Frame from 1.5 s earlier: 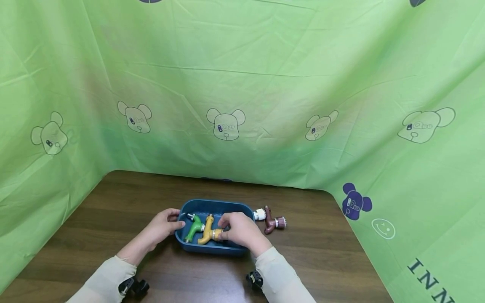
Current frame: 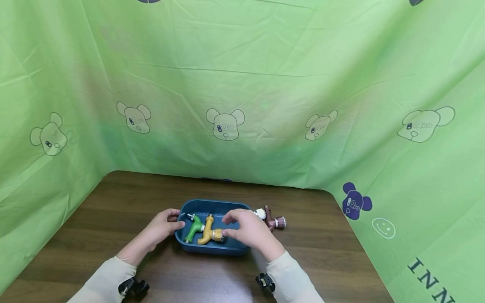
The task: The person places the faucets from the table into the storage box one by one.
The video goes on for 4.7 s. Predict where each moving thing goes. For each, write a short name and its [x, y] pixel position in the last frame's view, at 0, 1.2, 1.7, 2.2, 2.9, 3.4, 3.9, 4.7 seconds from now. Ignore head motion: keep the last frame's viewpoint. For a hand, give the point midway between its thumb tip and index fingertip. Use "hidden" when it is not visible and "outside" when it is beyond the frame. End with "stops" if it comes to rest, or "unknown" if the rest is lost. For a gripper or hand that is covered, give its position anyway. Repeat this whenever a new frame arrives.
right hand: [235, 227] [251, 224] [258, 224] [266, 223] [280, 218] [288, 215] [293, 214] [294, 214]

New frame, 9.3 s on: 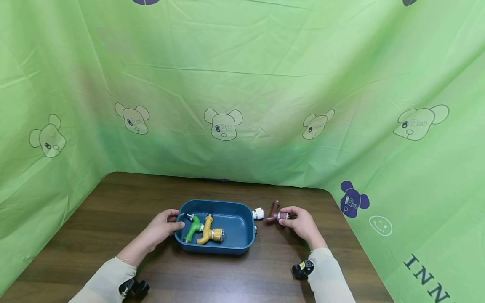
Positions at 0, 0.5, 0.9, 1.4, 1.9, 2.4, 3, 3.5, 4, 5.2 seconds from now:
maroon faucet: [275, 215] [275, 213] [274, 211] [271, 211] [269, 213] [268, 212] [264, 211] [262, 211] [258, 212] [252, 215]
right hand: [293, 216] [293, 213] [292, 211] [291, 211] [288, 213] [287, 212] [284, 211] [282, 211] [279, 213] [273, 216]

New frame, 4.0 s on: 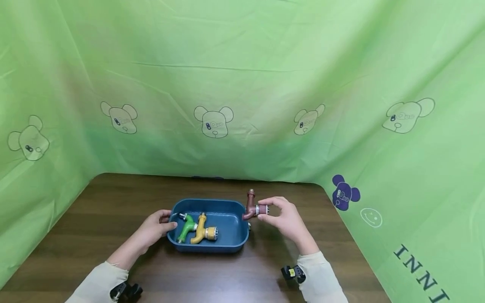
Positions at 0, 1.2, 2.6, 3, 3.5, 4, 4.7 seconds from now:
maroon faucet: [252, 210] [246, 212] [239, 216] [236, 218] [234, 220] [232, 221] [227, 226]
right hand: [272, 210] [266, 212] [258, 216] [255, 218] [253, 219] [251, 221] [246, 224]

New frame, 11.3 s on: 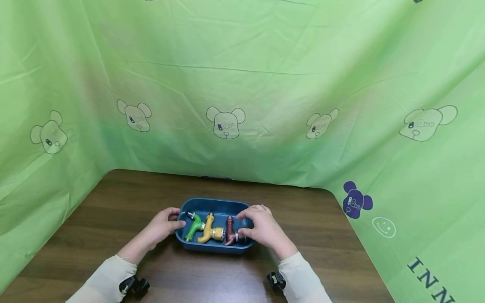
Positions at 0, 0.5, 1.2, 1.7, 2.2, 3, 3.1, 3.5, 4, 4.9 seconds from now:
right hand: [250, 225] [253, 222] [257, 220] [262, 215] [266, 213] [270, 209] stops

